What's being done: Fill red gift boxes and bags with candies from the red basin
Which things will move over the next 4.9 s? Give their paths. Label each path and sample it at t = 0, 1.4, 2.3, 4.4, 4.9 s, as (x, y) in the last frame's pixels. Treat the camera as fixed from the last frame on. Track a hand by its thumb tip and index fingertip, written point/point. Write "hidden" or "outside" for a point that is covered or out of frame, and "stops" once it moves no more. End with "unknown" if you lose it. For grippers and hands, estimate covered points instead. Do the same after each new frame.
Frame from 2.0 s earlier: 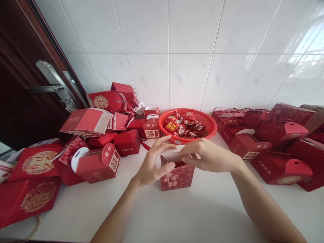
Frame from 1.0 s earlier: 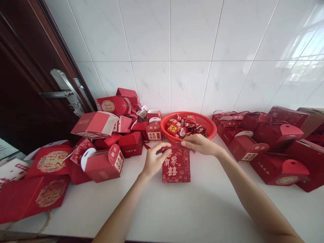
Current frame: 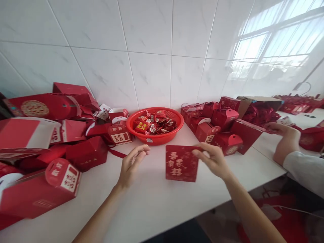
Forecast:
red floral gift bag: (181, 163) hidden (230, 125) stops
red gift box with rounded flaps: (40, 190) (40, 190) (154, 157) stops
left hand: (144, 151)/(149, 149) (69, 156)/(74, 151) (162, 168)/(167, 168) (148, 168)/(149, 157) (148, 168)/(151, 158)

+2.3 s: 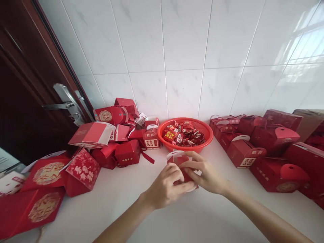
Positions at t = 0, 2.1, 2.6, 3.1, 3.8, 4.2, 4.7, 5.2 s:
left hand: (189, 182)/(194, 184) (174, 178)/(176, 166) (174, 177)/(177, 168) (174, 176)/(176, 169) stops
right hand: (187, 168)/(180, 171) (183, 151)/(177, 135) (185, 150)/(178, 134) (180, 143)/(175, 130) (179, 127)/(183, 130) (177, 136)/(182, 135) (179, 131)/(182, 127) (181, 129)/(182, 126)

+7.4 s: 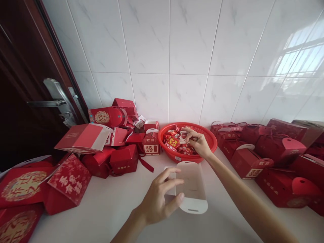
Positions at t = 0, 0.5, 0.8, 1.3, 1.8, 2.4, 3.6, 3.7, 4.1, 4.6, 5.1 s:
handful of wrapped candies: (187, 137) (186, 145) (186, 149) (187, 143) (188, 139) (188, 137) (181, 145) (181, 145) (185, 137) (186, 134) (193, 157)
left hand: (182, 193)/(185, 184) (181, 193)/(185, 185) (181, 194)/(185, 185) (181, 194)/(184, 187) (181, 194)/(184, 187) (181, 194)/(185, 186) (181, 196)/(185, 187) (181, 196)/(185, 187) (181, 195)/(185, 188) (182, 195)/(186, 188) (182, 192)/(183, 174)
right hand: (187, 140)/(188, 144) (188, 148)/(185, 148) (187, 156)/(184, 153) (184, 151)/(181, 143) (182, 144)/(183, 135) (182, 139)/(185, 136) (182, 155)/(177, 149) (182, 155)/(177, 149) (177, 139)/(180, 141) (178, 134)/(183, 136) (185, 169)/(185, 167)

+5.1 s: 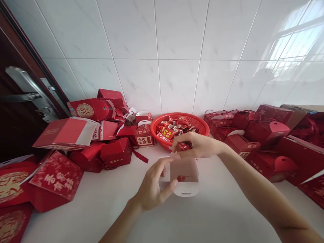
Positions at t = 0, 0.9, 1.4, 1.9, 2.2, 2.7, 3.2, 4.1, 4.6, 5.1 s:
red gift box with rounded flaps: (184, 175) (184, 177) (184, 182) (184, 175) (184, 175) (185, 177) (184, 177) (185, 176) (185, 176) (187, 182)
handful of wrapped candies: (183, 146) (185, 155) (181, 178) stops
small bunch of wrapped candies: hidden hidden hidden hidden hidden (189, 131) (186, 137) (187, 126) (187, 125) (183, 172)
left hand: (174, 180)/(174, 163) (174, 180)/(175, 167) (174, 181)/(176, 184) (174, 181)/(174, 186) (173, 180)/(174, 186) (174, 183)/(174, 188) (174, 182)/(174, 187) (175, 182)/(175, 187) (176, 183)/(177, 180) (179, 188)/(175, 190)
right hand: (176, 158)/(176, 156) (172, 133)/(172, 145) (167, 167)/(174, 168) (188, 133)/(186, 132) (183, 139)/(175, 132) (188, 138)/(187, 135) (189, 144)/(184, 139) (181, 132)/(183, 126) (182, 126)/(184, 122) (183, 162)/(176, 167)

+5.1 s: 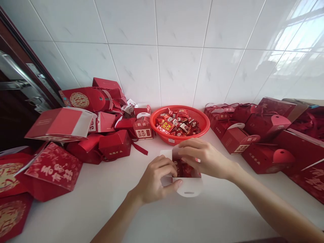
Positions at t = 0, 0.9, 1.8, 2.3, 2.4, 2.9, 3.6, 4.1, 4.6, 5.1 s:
red gift box with rounded flaps: (187, 173) (191, 168) (190, 172) (190, 172) (190, 172) (184, 171) (192, 172) (249, 160) (254, 157) (260, 160)
left hand: (179, 179)/(175, 181) (177, 171)/(181, 158) (182, 169)/(186, 158) (185, 170)/(187, 159) (185, 171)/(187, 159) (180, 166)/(181, 160) (188, 179)/(192, 163) (188, 182)/(195, 172) (189, 181)/(194, 177) (166, 160)/(170, 155)
right hand: (184, 154)/(176, 159) (193, 161)/(187, 150) (197, 165)/(193, 158) (194, 164)/(190, 161) (195, 164)/(190, 161) (190, 171)/(184, 158) (188, 184)/(191, 160) (247, 160)/(253, 148) (252, 155)/(257, 145) (206, 171)/(203, 160)

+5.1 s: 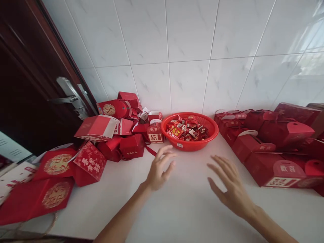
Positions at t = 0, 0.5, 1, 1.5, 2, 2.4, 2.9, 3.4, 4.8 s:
red gift box with white flaps: (97, 128) (100, 126) (98, 134) (132, 149) (172, 167) (176, 164) stops
left hand: (174, 161)/(177, 157) (109, 133)/(94, 125) (78, 119)/(77, 115) unknown
right hand: (212, 175)/(208, 164) (196, 191)/(185, 186) (197, 190)/(186, 186) (197, 190)/(185, 185) (197, 180)/(191, 163) (191, 172)/(186, 173) (189, 171)/(188, 153) (193, 161)/(190, 152) (194, 126)/(195, 127)

